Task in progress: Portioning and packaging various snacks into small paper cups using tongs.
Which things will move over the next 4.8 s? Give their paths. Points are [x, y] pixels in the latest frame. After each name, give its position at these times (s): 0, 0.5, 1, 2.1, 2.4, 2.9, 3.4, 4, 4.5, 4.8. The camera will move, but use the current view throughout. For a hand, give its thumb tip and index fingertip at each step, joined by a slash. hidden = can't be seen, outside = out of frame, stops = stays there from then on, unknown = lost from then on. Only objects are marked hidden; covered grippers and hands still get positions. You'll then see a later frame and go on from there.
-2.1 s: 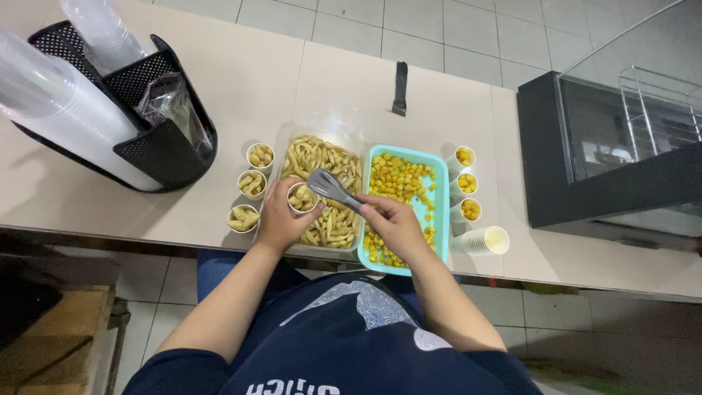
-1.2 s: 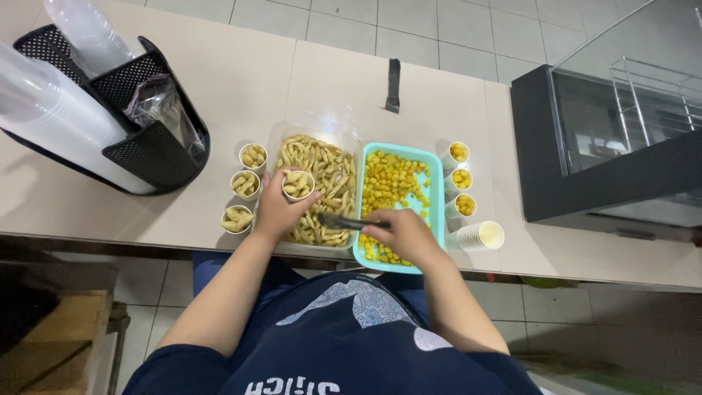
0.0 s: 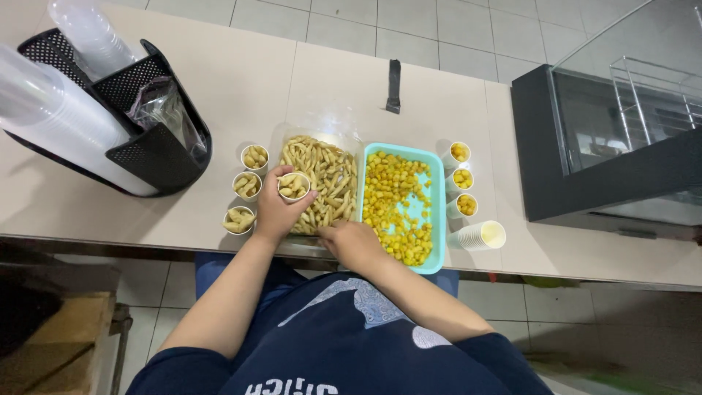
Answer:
metal tongs: [318, 237] [322, 220] [356, 184] [340, 231] [330, 241] [313, 222] [340, 182] [348, 175] [336, 207] [334, 226]
left hand: [314, 193]/[290, 170] [306, 190]/[279, 167] stops
right hand: [320, 244]/[323, 238] [336, 232]/[335, 222] [368, 198]/[370, 189] [351, 237]/[349, 229] [347, 245]/[343, 236] [327, 233]/[320, 221] [351, 198]/[350, 185] [352, 182]/[353, 176] [348, 218]/[348, 212] [345, 234]/[344, 224]

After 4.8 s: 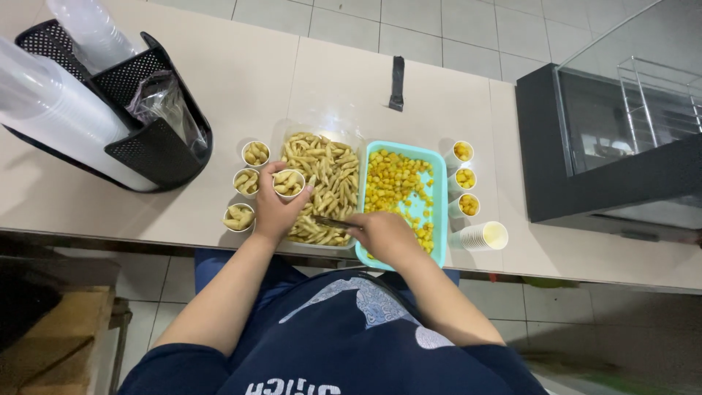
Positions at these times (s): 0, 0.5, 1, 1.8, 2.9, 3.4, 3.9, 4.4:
metal tongs: [338, 224] [343, 182] [354, 187] [348, 181] [346, 184] [353, 182] [373, 167] [368, 174]
paper cup of stick snacks: [288, 183] [288, 183] [287, 185] [295, 189] [300, 176] [307, 170] [312, 167] [315, 165]
left hand: [309, 188]/[282, 166] [309, 190]/[282, 167] [308, 190]/[281, 166] [313, 197]/[286, 166] [321, 187]/[294, 156] [331, 180]/[303, 147] [333, 177]/[306, 144] [338, 174]/[310, 141]
right hand: [349, 232]/[347, 222] [347, 196]/[350, 181] [363, 200]/[366, 189] [353, 191]/[358, 184] [370, 202]/[367, 191] [376, 202]/[376, 184] [394, 193]/[393, 176] [388, 200]/[389, 181]

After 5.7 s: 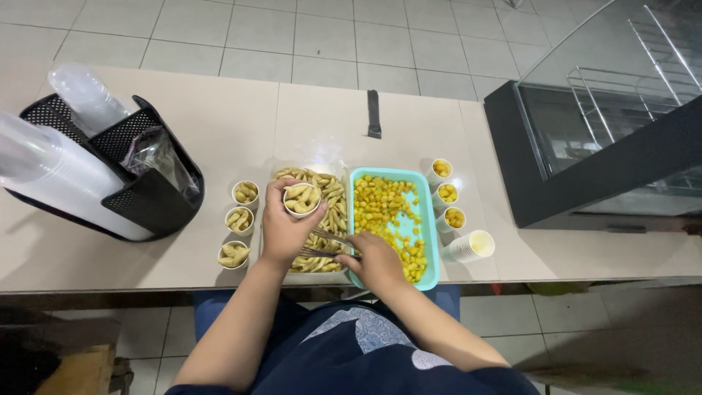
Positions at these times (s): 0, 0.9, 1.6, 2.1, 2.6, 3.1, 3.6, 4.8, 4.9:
paper cup of stick snacks: [301, 200] [330, 216] [333, 222] [309, 200] [292, 213] [252, 174] [259, 159] stops
left hand: [325, 205]/[296, 183] [349, 231]/[334, 196] [346, 243]/[335, 200] [296, 236]/[272, 212] [308, 227]/[285, 197] [271, 185]/[249, 163] [271, 170]/[253, 150] [270, 176]/[243, 149] [274, 171]/[243, 143]
right hand: [338, 260]/[347, 239] [342, 247]/[355, 206] [331, 243]/[337, 209] [304, 221]/[313, 188] [300, 233]/[299, 199] [322, 229]/[326, 202] [310, 236]/[308, 211] [314, 241]/[311, 219] [317, 239]/[317, 214]

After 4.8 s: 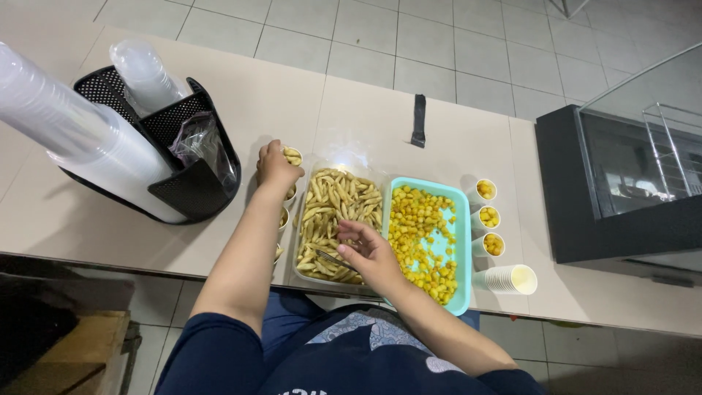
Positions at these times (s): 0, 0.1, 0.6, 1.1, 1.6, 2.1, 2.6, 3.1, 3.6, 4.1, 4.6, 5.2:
stack of white paper cups: [508, 280] [508, 280] [508, 280] [508, 280] [503, 275] [503, 290] [500, 317] [479, 322] [475, 310] [517, 290] [503, 278] [499, 277]
white paper cup: hidden hidden hidden hidden hidden hidden hidden [472, 277] [450, 267] [461, 280] [460, 280] [440, 271]
left hand: [302, 173]/[278, 142] [306, 169]/[280, 137] [395, 241]/[381, 202] [473, 313]/[476, 271] [481, 326]/[487, 287] [482, 287]/[496, 274] [466, 295]/[478, 288] [461, 287]/[462, 262] [468, 295]/[468, 256] [468, 304]/[467, 267] [467, 306]/[466, 271] [448, 300]/[452, 258]
right hand: [341, 249]/[340, 225] [344, 247]/[347, 222] [400, 264]/[416, 232] [471, 314]/[486, 298] [470, 275]/[501, 270] [473, 304]/[501, 274] [464, 329]/[490, 274] [459, 338]/[479, 279] [457, 321]/[483, 285] [491, 291]/[534, 281] [482, 282]/[526, 272] [507, 295]/[553, 282]

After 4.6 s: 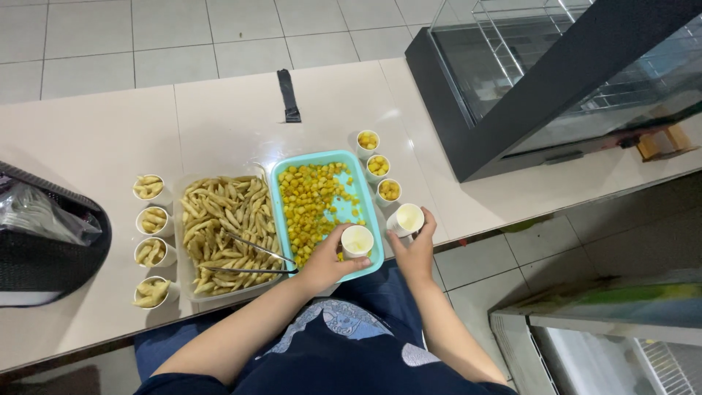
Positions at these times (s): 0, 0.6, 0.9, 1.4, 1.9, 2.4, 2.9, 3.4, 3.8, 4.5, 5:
metal tongs: [253, 259] [253, 259] [253, 259] [211, 268] [226, 278] [206, 289] [215, 231] [221, 209] [203, 252] [195, 294] [195, 248]
white paper cup: [356, 241] [317, 244] [257, 247] [183, 260] [175, 249] [183, 250] [180, 252] [178, 251] [178, 251] [178, 252] [172, 257]
left hand: [368, 264]/[362, 230] [334, 268]/[326, 226] [280, 263]/[261, 226] [211, 262]/[183, 242] [202, 246]/[170, 236] [209, 249]/[175, 239] [204, 249]/[178, 241] [197, 250]/[174, 239] [196, 249]/[175, 238] [199, 250]/[166, 241] [197, 256]/[158, 244]
right hand: [388, 233]/[423, 207] [388, 239]/[415, 210] [318, 263]/[333, 220] [252, 278]/[247, 239] [282, 267]/[267, 260] [260, 284]/[236, 276] [273, 234]/[260, 223] [266, 215]/[260, 207] [257, 253]/[250, 245] [242, 287]/[226, 281] [253, 254]/[244, 241]

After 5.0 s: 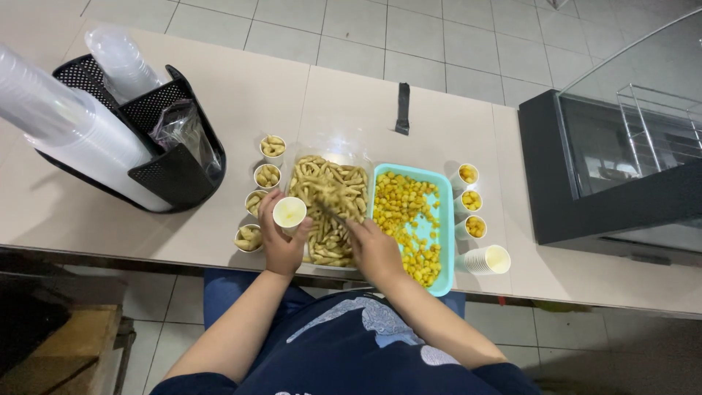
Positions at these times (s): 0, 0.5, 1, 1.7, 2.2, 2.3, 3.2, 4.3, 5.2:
metal tongs: [335, 216] [363, 187] [335, 234] [342, 188] [336, 233] [337, 237] [339, 196] [350, 202] [356, 251]
white paper cup: [290, 213] [300, 224] [297, 222] [303, 223] [299, 221] [297, 221] [293, 220] [313, 223] [300, 214]
left hand: [310, 219]/[282, 196] [320, 227]/[293, 209] [316, 226]/[291, 206] [322, 225]/[300, 207] [318, 225]/[295, 205] [317, 224]/[293, 205] [315, 223]/[290, 205] [334, 235]/[311, 205] [321, 223]/[296, 202]
right hand: [351, 237]/[348, 222] [371, 202]/[370, 188] [349, 247]/[341, 238] [353, 203]/[354, 200] [350, 248]/[351, 245] [352, 253]/[356, 248] [351, 213]/[351, 203] [364, 218]/[366, 211] [372, 260]/[368, 247]

